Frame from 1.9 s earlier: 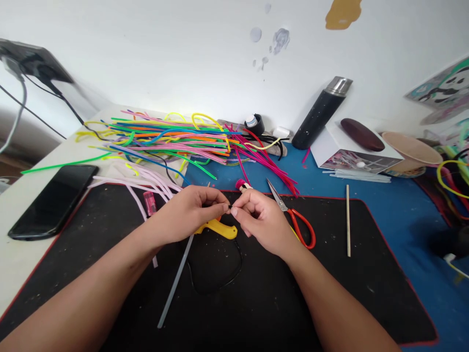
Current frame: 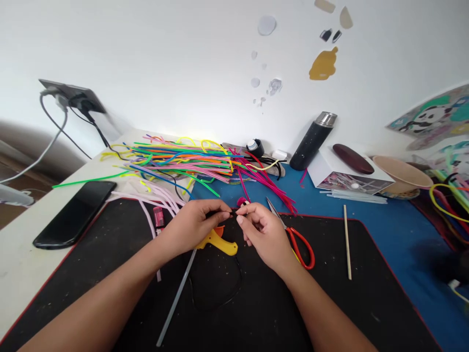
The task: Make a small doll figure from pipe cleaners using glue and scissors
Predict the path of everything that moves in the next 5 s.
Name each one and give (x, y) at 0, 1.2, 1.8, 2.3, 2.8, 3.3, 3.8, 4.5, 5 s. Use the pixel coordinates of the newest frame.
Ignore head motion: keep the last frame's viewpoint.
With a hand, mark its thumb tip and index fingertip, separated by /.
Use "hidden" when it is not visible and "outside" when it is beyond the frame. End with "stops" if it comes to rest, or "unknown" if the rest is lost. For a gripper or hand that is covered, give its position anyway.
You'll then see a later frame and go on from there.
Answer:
black pipe cleaner: (229, 212) (230, 221) (234, 222) (233, 219) (236, 220) (232, 211) stops
left hand: (230, 214)/(230, 222) (232, 224)/(228, 232) (231, 225)/(233, 232) (229, 221)/(232, 227) (229, 223)/(234, 227) (229, 214)/(226, 221) stops
right hand: (239, 217)/(239, 217) (236, 224)/(231, 223) (240, 227)/(239, 228) (238, 223)/(236, 223) (239, 224)/(240, 228) (242, 212)/(240, 218) (239, 216)/(239, 217) (240, 214)/(240, 219) (241, 215)/(238, 213)

